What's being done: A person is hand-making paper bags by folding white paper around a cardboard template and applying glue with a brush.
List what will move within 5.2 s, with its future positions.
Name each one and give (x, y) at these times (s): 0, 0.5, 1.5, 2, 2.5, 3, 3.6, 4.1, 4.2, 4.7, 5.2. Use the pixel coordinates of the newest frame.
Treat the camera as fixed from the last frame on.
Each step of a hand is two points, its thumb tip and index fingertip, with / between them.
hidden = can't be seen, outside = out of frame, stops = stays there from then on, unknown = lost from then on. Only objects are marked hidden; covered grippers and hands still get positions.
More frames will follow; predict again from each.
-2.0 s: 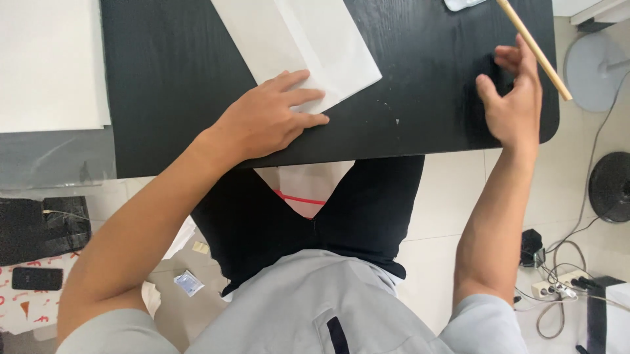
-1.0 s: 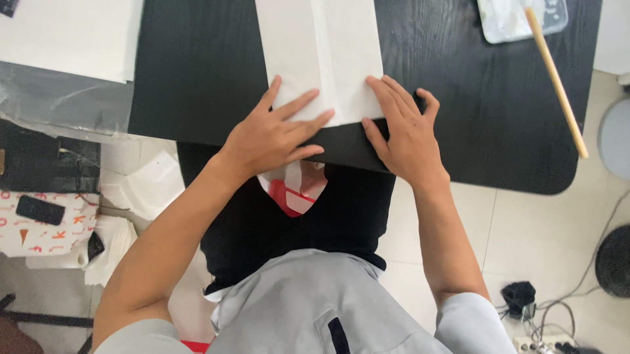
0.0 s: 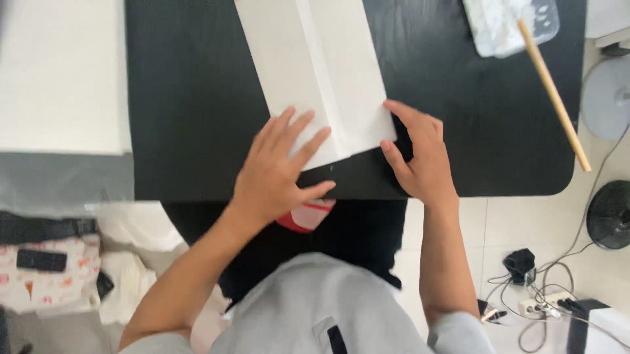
white paper bag wrapped around a cardboard template: (311, 61) (321, 58) (320, 22) stops
left hand: (334, 179)/(329, 126) (333, 204)/(332, 161) (328, 256)/(315, 250) (327, 259)/(309, 251) (302, 214)/(287, 203) (316, 214)/(289, 212) (134, 279)/(153, 221) (153, 166)/(172, 155) (144, 162)/(165, 153) (137, 154)/(158, 150) (104, 176)/(124, 175)
right hand: (381, 139)/(387, 103) (373, 132)/(387, 95) (410, 295)/(416, 269) (401, 294)/(405, 272) (382, 178)/(386, 163) (400, 116)/(407, 99) (393, 105)/(396, 92) (382, 82)/(385, 69) (389, 80)/(391, 67) (404, 97)/(406, 82) (400, 93)/(403, 73)

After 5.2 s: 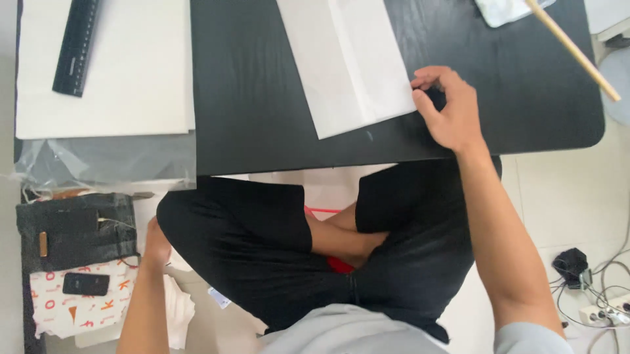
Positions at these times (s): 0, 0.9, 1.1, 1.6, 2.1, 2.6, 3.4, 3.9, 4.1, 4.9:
left hand: (155, 204)/(171, 203) (166, 156)/(163, 181) (160, 156)/(159, 166) (168, 165)/(178, 174) (166, 167)/(176, 166) (159, 174)/(177, 182) (319, 81)/(316, 55) (319, 84)/(316, 64) (320, 87)/(318, 70) (318, 96)/(318, 76)
right hand: (417, 93)/(418, 75) (415, 100)/(418, 81) (413, 108)/(417, 87) (441, 145)/(433, 101) (440, 145)/(430, 102) (440, 148)/(427, 101) (391, 124)/(392, 112) (340, 186)/(335, 181) (330, 185)/(331, 185) (334, 207)/(349, 206)

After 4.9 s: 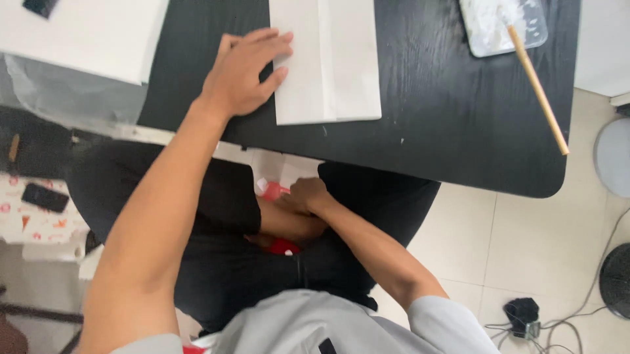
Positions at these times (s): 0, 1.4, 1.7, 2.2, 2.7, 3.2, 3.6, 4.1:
white paper bag wrapped around a cardboard template: (323, 34) (309, 40) (306, 42) (307, 43) (309, 42) (311, 44) (310, 43) (317, 42)
left hand: (283, 72)/(288, 51) (272, 64)/(286, 52) (270, 62)/(283, 59) (272, 68)/(285, 63) (271, 67)/(286, 65) (290, 86)/(291, 75) (290, 86)/(290, 76) (288, 80)/(287, 76)
right hand: (290, 196)/(306, 199) (331, 155)/(336, 133) (319, 148)/(336, 123) (299, 140)/(322, 124) (282, 153)/(303, 117) (272, 141)/(296, 105) (281, 129)/(306, 119) (382, 74)/(374, 72)

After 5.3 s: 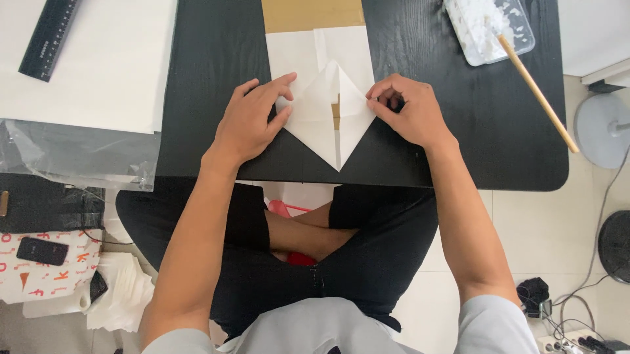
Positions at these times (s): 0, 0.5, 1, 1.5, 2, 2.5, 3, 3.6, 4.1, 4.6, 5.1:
white paper bag wrapped around a cardboard template: (321, 71) (321, 70) (320, 78) (322, 76) (320, 77) stops
left hand: (291, 106)/(286, 102) (293, 104)/(287, 103) (296, 103)/(292, 113) (299, 111)/(293, 117) (292, 110)/(283, 117) (294, 109)/(285, 109) stops
right hand: (373, 101)/(373, 97) (367, 99)/(369, 96) (361, 105)/(355, 92) (362, 124)/(351, 97) (361, 112)/(361, 89) (364, 104)/(362, 97) (356, 101)/(358, 97) (368, 142)/(365, 127) (359, 160)/(353, 142) (355, 179)/(337, 167) (355, 164)/(352, 137)

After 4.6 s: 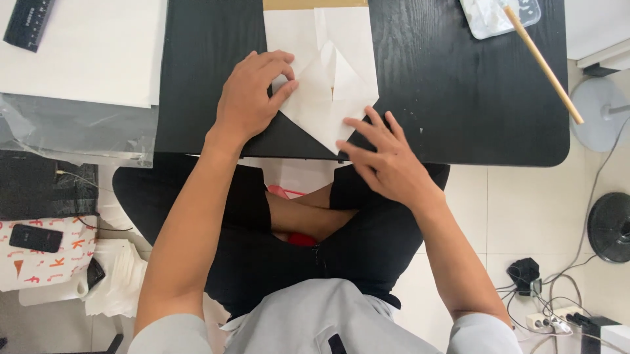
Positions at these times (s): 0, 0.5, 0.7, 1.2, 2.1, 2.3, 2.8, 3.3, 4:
white paper bag wrapped around a cardboard template: (321, 57) (320, 55) (321, 54) (321, 51) (317, 49) (307, 47) (298, 40) (324, 61) (331, 61)
left hand: (293, 83)/(287, 81) (291, 82)/(286, 82) (292, 80)/(285, 81) (292, 80)/(285, 81) (291, 79)/(283, 74) (292, 81)/(277, 83) (292, 80)/(276, 78) (298, 89)/(296, 84) (319, 70)/(316, 71)
right hand: (357, 159)/(339, 145) (357, 144)/(355, 116) (360, 139)/(359, 113) (376, 85)/(375, 48) (342, 51)/(340, 21) (315, 122)/(309, 92) (300, 151)/(336, 108) (375, 109)/(380, 73) (360, 94)/(366, 69)

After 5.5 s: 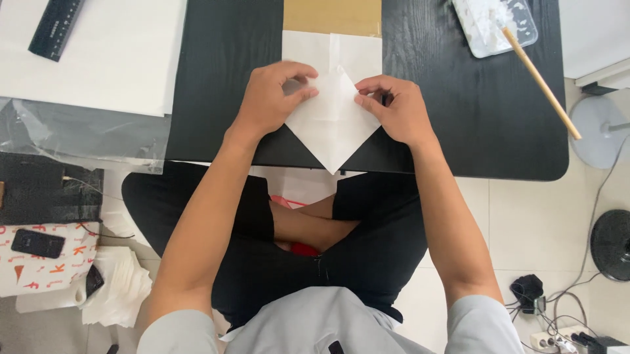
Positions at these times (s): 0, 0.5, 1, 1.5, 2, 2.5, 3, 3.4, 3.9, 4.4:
wooden-handled glue brush: (539, 79) (539, 79) (539, 79) (539, 79) (539, 79) (539, 79) (539, 79) (539, 79) (569, 57) (605, 31)
left hand: (313, 93)/(313, 83) (313, 99)/(305, 99) (310, 100)/(310, 96) (310, 107)/(313, 111) (308, 110)/(323, 107) (309, 112)/(323, 119) (305, 108)/(310, 109) (303, 115)/(313, 99) (304, 118)/(313, 102) (315, 110)/(322, 96)
right hand: (359, 101)/(358, 90) (357, 101)/(357, 92) (354, 102)/(352, 95) (360, 109)/(349, 110) (358, 114)/(342, 115) (360, 114)/(336, 120) (386, 112)/(379, 116) (513, 80)/(551, 67) (588, 17)/(571, 21) (615, 37)/(601, 29)

